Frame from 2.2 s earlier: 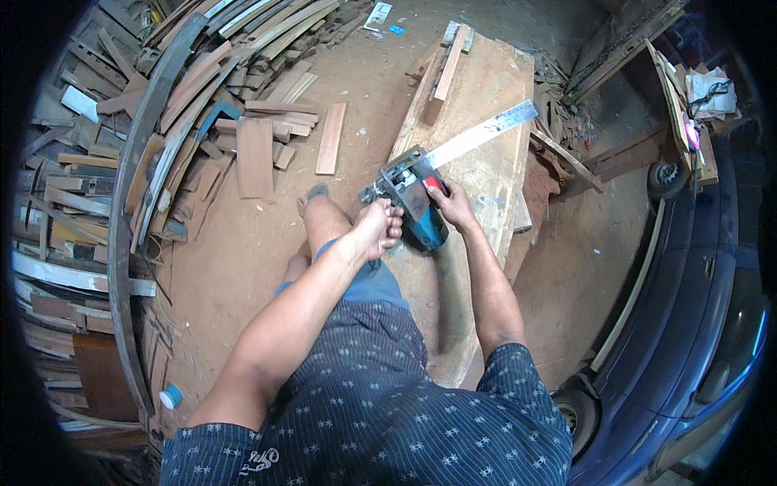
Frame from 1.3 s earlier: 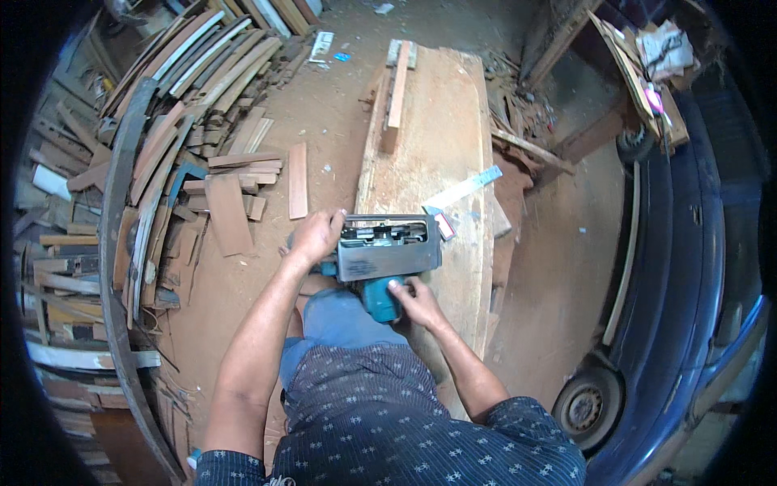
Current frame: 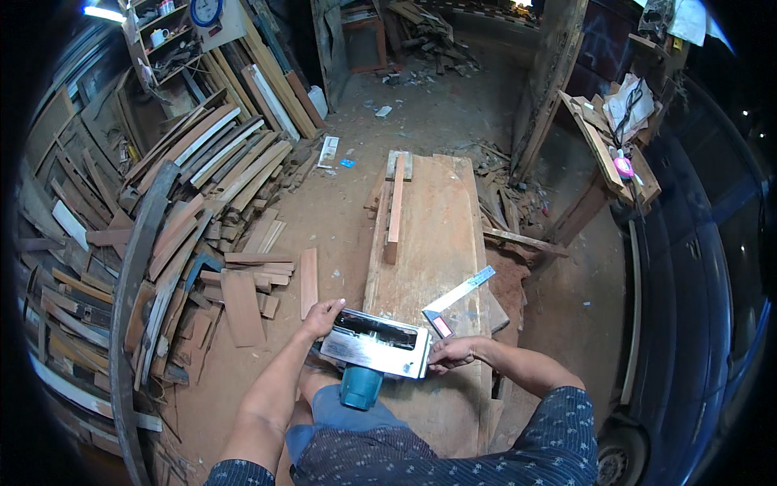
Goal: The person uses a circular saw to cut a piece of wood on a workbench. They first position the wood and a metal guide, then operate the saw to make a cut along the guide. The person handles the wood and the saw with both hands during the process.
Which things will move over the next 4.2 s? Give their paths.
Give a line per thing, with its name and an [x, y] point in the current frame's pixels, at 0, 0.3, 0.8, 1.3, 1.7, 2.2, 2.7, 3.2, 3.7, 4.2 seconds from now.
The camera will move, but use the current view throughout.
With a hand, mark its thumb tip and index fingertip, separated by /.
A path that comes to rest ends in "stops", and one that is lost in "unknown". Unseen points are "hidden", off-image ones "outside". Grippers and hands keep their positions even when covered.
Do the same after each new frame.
teal circular saw: [370, 355] [373, 345] [376, 343] [388, 334] [386, 338] [395, 331] [386, 336] stops
metal try square with red-labelled handle: [453, 296] [453, 296] [453, 296] [453, 296] [453, 296] [453, 296] [455, 294] [434, 278] [420, 265] [420, 271]
left hand: [341, 301]/[341, 305] [340, 298]/[341, 305] [327, 308]/[327, 317] [346, 323]/[345, 328] [358, 318]/[356, 324] [361, 312]/[358, 318] [371, 326]/[345, 324] [391, 339]/[352, 320] [391, 339]/[350, 318] [384, 339]/[350, 318]
right hand: [426, 360]/[429, 369] [429, 347]/[427, 347] [429, 328]/[425, 326] [397, 311]/[402, 322] [390, 308]/[388, 319] [407, 310]/[403, 319] [439, 325]/[449, 321] [416, 321]/[415, 314] [408, 318]/[406, 309] [405, 319]/[406, 310]

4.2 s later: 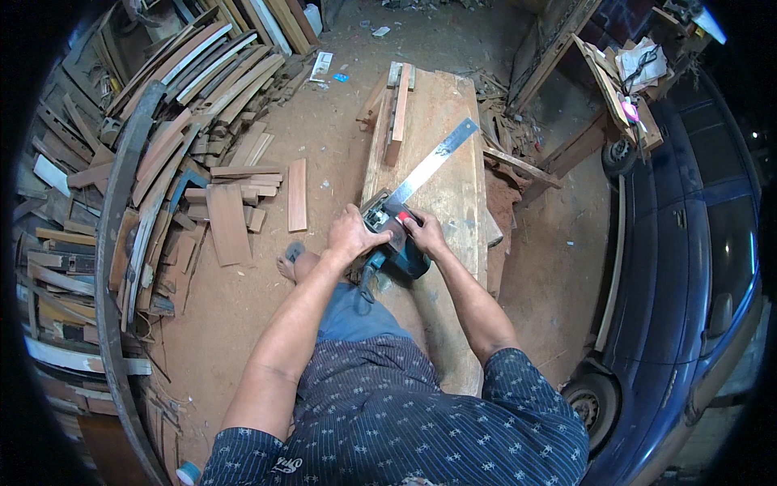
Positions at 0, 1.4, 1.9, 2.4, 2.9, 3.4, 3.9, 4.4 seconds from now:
left hand: [388, 237]/[352, 215] [388, 236]/[351, 210] [389, 237]/[347, 207] [390, 234]/[348, 206] [387, 235]/[351, 209] [386, 233]/[350, 209] [391, 256]/[359, 208] [393, 257]/[362, 208]

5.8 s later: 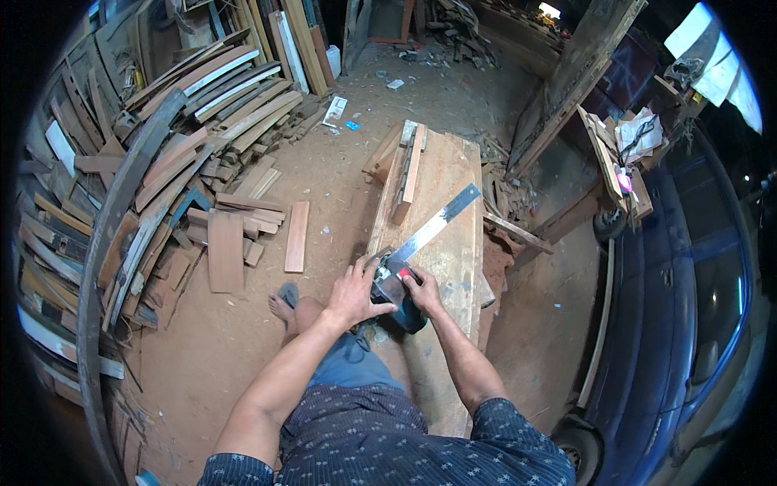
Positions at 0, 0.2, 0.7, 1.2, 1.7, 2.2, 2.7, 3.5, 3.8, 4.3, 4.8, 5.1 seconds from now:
metal try square with red-labelled handle: [426, 232] [427, 231] [437, 250] [431, 265] [431, 265] [431, 263] [433, 236] [426, 232] [432, 237] stops
left hand: [395, 307]/[373, 262] [372, 284]/[348, 258] [390, 307]/[371, 269] [386, 303]/[365, 267] [386, 303]/[365, 266] [385, 302]/[366, 267] [384, 303]/[366, 266] [384, 302]/[366, 266] [375, 298]/[360, 275] [352, 285]/[365, 303] [353, 282]/[363, 301] [388, 298]/[365, 291]

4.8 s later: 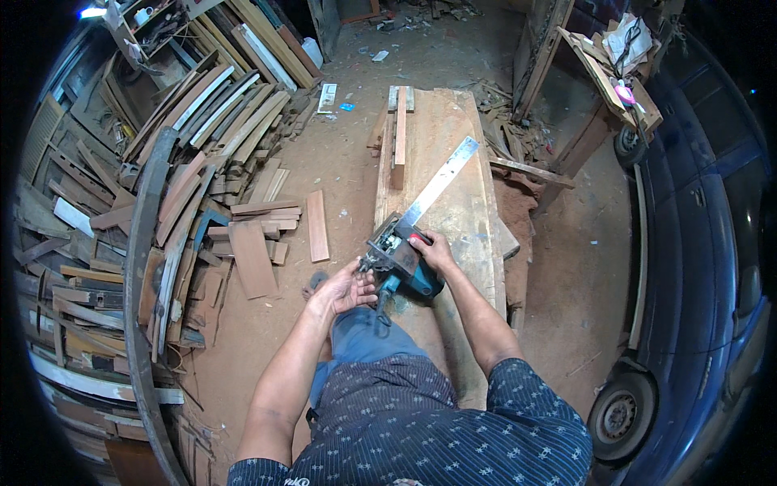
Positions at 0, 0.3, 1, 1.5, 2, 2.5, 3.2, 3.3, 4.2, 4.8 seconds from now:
teal circular saw: [402, 258] [404, 259] [405, 258] [406, 259] [407, 258] [408, 259] [398, 253] [398, 252] [377, 269] [376, 272]
metal try square with red-labelled handle: [431, 192] [431, 191] [431, 189] [432, 190] [433, 188] [433, 189] [461, 221] stops
left hand: [357, 256]/[370, 273] [389, 264]/[367, 262] [390, 263]/[376, 267] [388, 276]/[387, 269] [389, 268]/[379, 266] [387, 266]/[387, 262] [395, 296]/[387, 281] [398, 291]/[391, 280] [378, 284]/[381, 290] [371, 292]/[376, 294]
right hand: [411, 242]/[414, 238] [411, 242]/[414, 238] [410, 241]/[412, 239] [410, 241]/[413, 239] [410, 241]/[413, 237] [410, 243]/[414, 239] [416, 294]/[419, 262] [416, 294]/[421, 259] [438, 267]/[440, 259] [435, 272]/[438, 270]

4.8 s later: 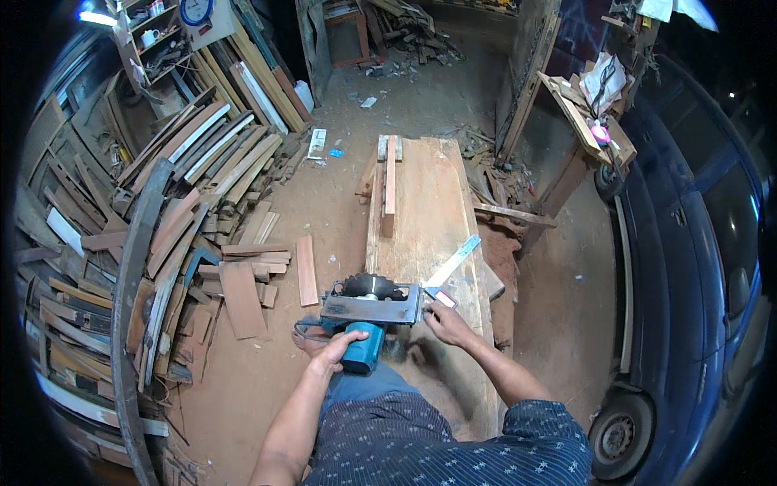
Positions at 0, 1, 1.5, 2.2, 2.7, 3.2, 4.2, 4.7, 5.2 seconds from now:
teal circular saw: [369, 316] [372, 319] [381, 320] [358, 300] stops
left hand: [366, 334]/[369, 336] [371, 339]/[366, 335] [373, 340]/[355, 346] [364, 324]/[347, 325] [367, 323]/[346, 315] [362, 325]/[341, 323] [363, 328]/[344, 325] [363, 331]/[330, 316] [379, 325]/[341, 314]
right hand: [425, 315]/[428, 313] [428, 317]/[430, 334] [441, 317]/[442, 331] [411, 297]/[414, 283] [406, 288]/[405, 276] [403, 292]/[403, 279] [405, 294]/[409, 291] [404, 294]/[408, 296] [415, 292]/[418, 299]

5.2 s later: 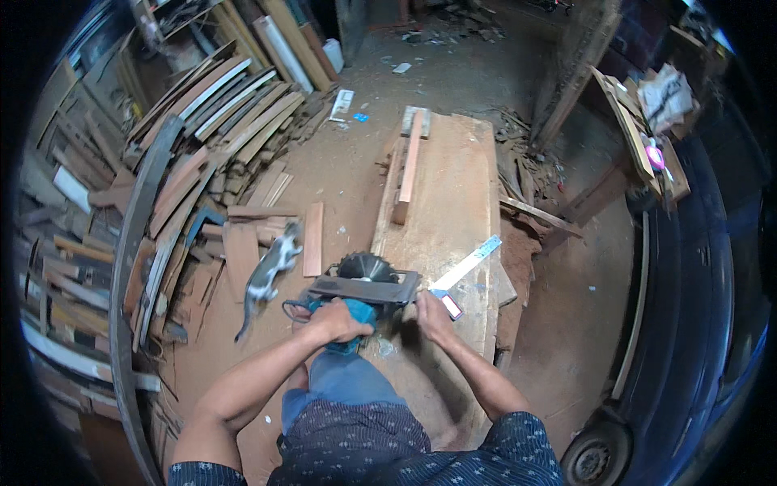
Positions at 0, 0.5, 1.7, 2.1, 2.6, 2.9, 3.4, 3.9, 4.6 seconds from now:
teal circular saw: [358, 298] [390, 299] [383, 301] [377, 300] [379, 301] [377, 299] [369, 288] [368, 292] [388, 324]
left hand: [374, 332]/[336, 310] [397, 317]/[388, 319] [342, 316]/[333, 314] [332, 315]/[322, 310] [333, 309]/[330, 306] [326, 305]/[324, 301] [324, 287]/[317, 283] [324, 301]/[318, 294] [328, 314]/[326, 308]
right hand: [421, 297]/[423, 303] [422, 313]/[400, 318] [410, 311]/[424, 298] [403, 305]/[418, 294] [404, 309]/[419, 296] [399, 306]/[414, 290] [382, 297]/[390, 289] [382, 297]/[388, 287] [454, 322]/[446, 324]

